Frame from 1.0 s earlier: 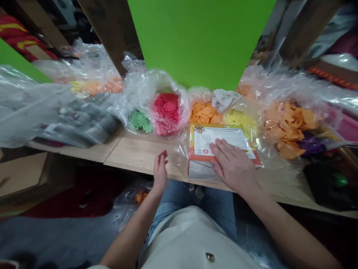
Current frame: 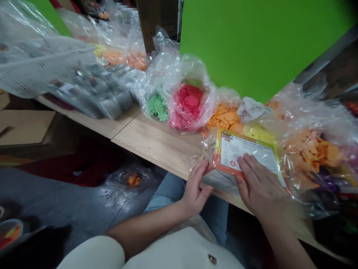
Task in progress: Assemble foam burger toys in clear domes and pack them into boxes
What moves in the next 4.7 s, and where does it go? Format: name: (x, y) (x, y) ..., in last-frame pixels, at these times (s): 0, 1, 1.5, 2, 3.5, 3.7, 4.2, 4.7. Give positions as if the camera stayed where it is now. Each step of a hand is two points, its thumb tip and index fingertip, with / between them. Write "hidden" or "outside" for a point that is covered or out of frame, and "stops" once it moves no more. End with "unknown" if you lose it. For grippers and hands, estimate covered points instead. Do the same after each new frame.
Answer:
printed toy box in clear plastic wrap: (246, 161) (261, 167) (260, 166) (258, 164) (267, 168) (263, 167) (256, 163) (253, 164)
left hand: (209, 176)/(206, 160) (268, 191)/(276, 169) (267, 192)/(276, 169) (267, 192)/(277, 169) (332, 210)/(320, 212) (328, 207)/(322, 211) (335, 210)/(325, 213) (334, 214)/(323, 214)
right hand: (238, 175)/(241, 158) (348, 212)/(312, 196) (344, 217)/(336, 203) (332, 213)/(330, 217) (355, 226)/(344, 216) (342, 219)/(325, 208) (345, 223)/(337, 214) (329, 222)/(318, 210)

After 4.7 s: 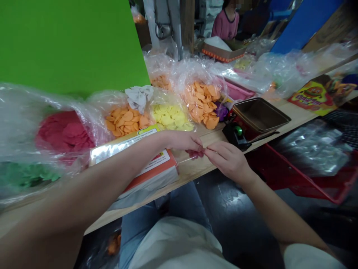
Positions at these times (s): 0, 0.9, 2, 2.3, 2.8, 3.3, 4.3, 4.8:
left hand: (205, 152)/(202, 158) (205, 156)/(202, 162) (202, 154)/(199, 155) (204, 154)/(200, 154) (204, 154)/(198, 155) (193, 144)/(189, 131) (161, 199)/(159, 159) (158, 202)/(151, 157)
right hand: (211, 157)/(202, 154) (217, 150)/(213, 151) (208, 158)/(207, 150) (202, 164)/(212, 142) (200, 161)/(206, 144) (200, 156)/(197, 155) (173, 144)/(173, 142) (144, 140)/(153, 148)

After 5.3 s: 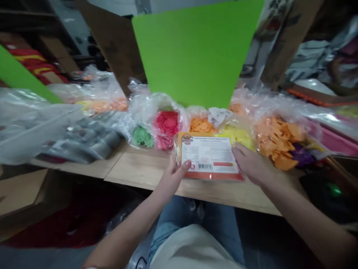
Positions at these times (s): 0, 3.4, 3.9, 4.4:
printed toy box in clear plastic wrap: (208, 156) outside outside outside
left hand: (188, 162)/(182, 147) outside outside outside
right hand: (230, 148)/(225, 147) outside outside outside

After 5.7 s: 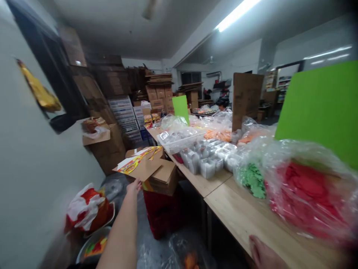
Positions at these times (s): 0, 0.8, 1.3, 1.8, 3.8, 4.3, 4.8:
folding cardboard display box: (140, 164) hidden hidden (140, 176) outside (339, 261) (331, 244)

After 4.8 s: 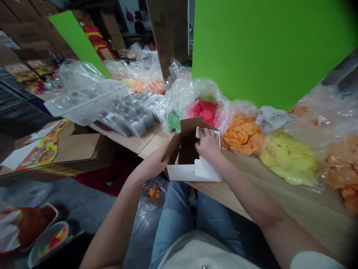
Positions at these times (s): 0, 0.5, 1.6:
folding cardboard display box: (193, 152) (198, 156) (199, 161)
left hand: (169, 158)/(176, 135) (170, 182)/(164, 166) (186, 167)/(183, 153)
right hand: (199, 142)/(199, 130) (198, 149)/(197, 140) (197, 144)/(198, 132)

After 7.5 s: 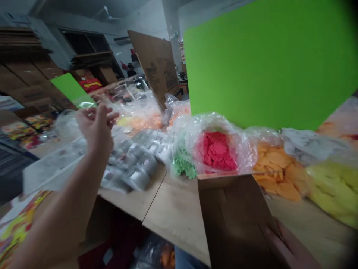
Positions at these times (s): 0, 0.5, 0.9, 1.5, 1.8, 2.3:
folding cardboard display box: (238, 224) (251, 231) stops
clear plastic insert tray: (119, 97) outside (253, 238) (249, 234) (271, 268) (251, 234)
left hand: (101, 109)/(92, 108) outside/(240, 231) (221, 237)/(213, 216) outside/(233, 262) (197, 241)/(219, 229) (229, 226)/(204, 192)
right hand: (273, 232)/(271, 216) outside/(261, 229) (305, 220)/(295, 212) (299, 224)/(284, 210) outside/(320, 261) (304, 249)/(276, 229)

